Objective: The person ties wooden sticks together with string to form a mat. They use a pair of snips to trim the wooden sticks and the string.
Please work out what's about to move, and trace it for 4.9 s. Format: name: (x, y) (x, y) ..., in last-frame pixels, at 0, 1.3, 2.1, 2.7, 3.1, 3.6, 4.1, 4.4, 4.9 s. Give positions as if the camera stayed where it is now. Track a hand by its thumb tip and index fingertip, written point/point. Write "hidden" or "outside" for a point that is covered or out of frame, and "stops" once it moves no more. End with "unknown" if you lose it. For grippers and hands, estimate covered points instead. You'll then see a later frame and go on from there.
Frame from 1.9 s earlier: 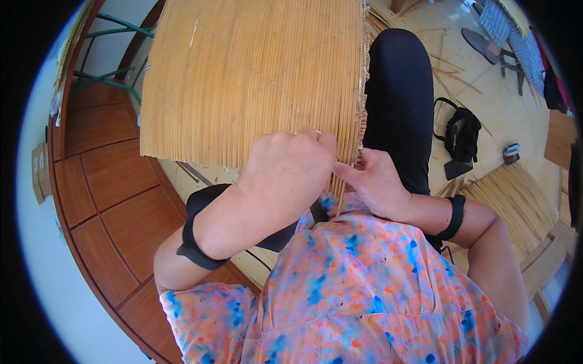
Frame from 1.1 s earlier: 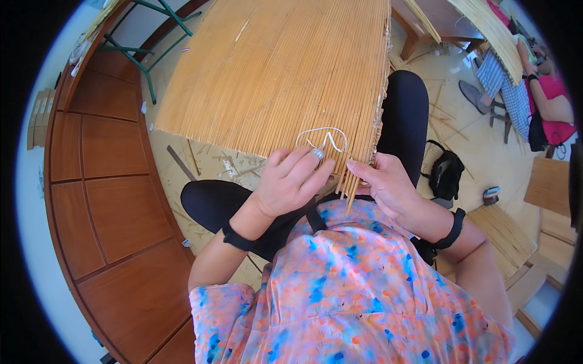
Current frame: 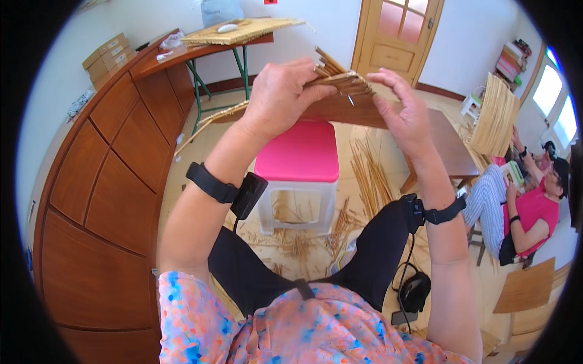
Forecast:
wooden stick mat: (305, 105) (306, 102) (306, 177) (312, 186) stops
needle with white string: (351, 100) (348, 90) (311, 230) (315, 235) stops
left hand: (330, 92)/(316, 85) (321, 80)/(315, 70) (306, 251)/(315, 246) (309, 255)/(315, 243) (317, 253)/(318, 247) stops
right hand: (374, 97)/(376, 78) (356, 79)/(350, 73) (344, 258)/(345, 249) (326, 258)/(322, 268) (322, 257)/(319, 266) (317, 256)/(313, 262) stops

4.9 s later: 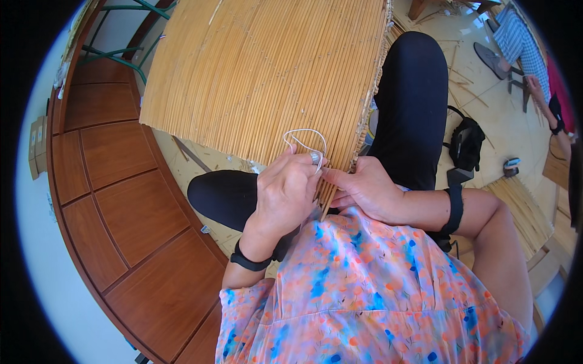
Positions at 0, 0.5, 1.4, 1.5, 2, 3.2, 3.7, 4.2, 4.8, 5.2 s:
left hand: (318, 166)/(311, 170) (311, 168)/(306, 171) (311, 168)/(304, 170) (311, 168)/(303, 170) (310, 167)/(304, 168) (311, 168)/(306, 169) (320, 173)/(317, 170) (323, 174)/(323, 177) (327, 164)/(319, 164) (323, 166)/(321, 167)

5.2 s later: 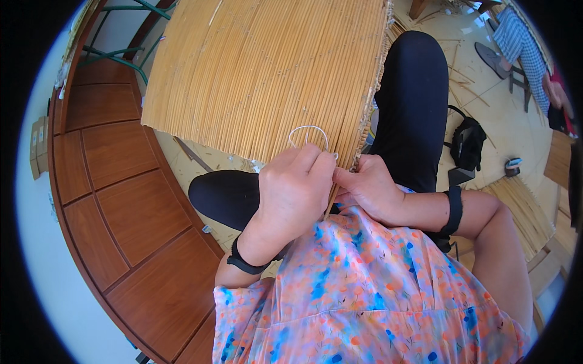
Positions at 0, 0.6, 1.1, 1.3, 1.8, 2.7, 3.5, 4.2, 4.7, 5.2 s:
wooden stick mat: (271, 64) (272, 64) (264, 59) (265, 59) (263, 63) (260, 66) (263, 65) (268, 68) (271, 71) (249, 78)
needle with white string: (310, 137) (311, 141) (311, 138) (315, 137) (317, 138) (325, 137) (259, 191) hidden hidden (298, 175)
left hand: (324, 166)/(322, 167) (278, 182)/(266, 175) (328, 168)/(328, 144) (334, 165)/(333, 139) (340, 157)/(329, 131) (279, 160)/(278, 157) (232, 186)/(235, 186) (311, 157)/(318, 145) (306, 162)/(315, 155) (295, 173)/(299, 169)
right hand: (330, 171)/(325, 175) (329, 167)/(323, 166) (330, 167)/(325, 165) (333, 166)/(329, 168) (332, 164)/(330, 168) (332, 162)/(326, 162) (331, 162)/(326, 160) (344, 160)/(335, 169) (372, 157)/(363, 144) (345, 143)/(325, 138)

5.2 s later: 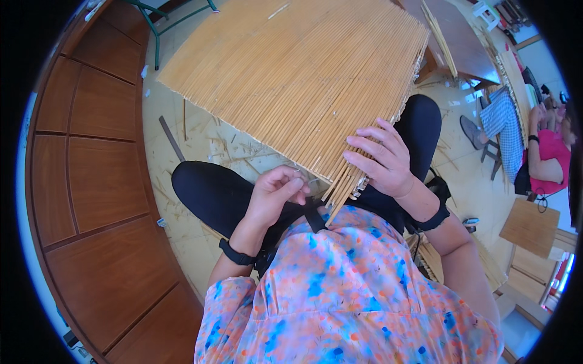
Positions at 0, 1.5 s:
wooden stick mat: (301, 80) outside
needle with white string: (305, 180) outside
left hand: (299, 179)/(302, 177) outside
right hand: (357, 161)/(347, 152) outside

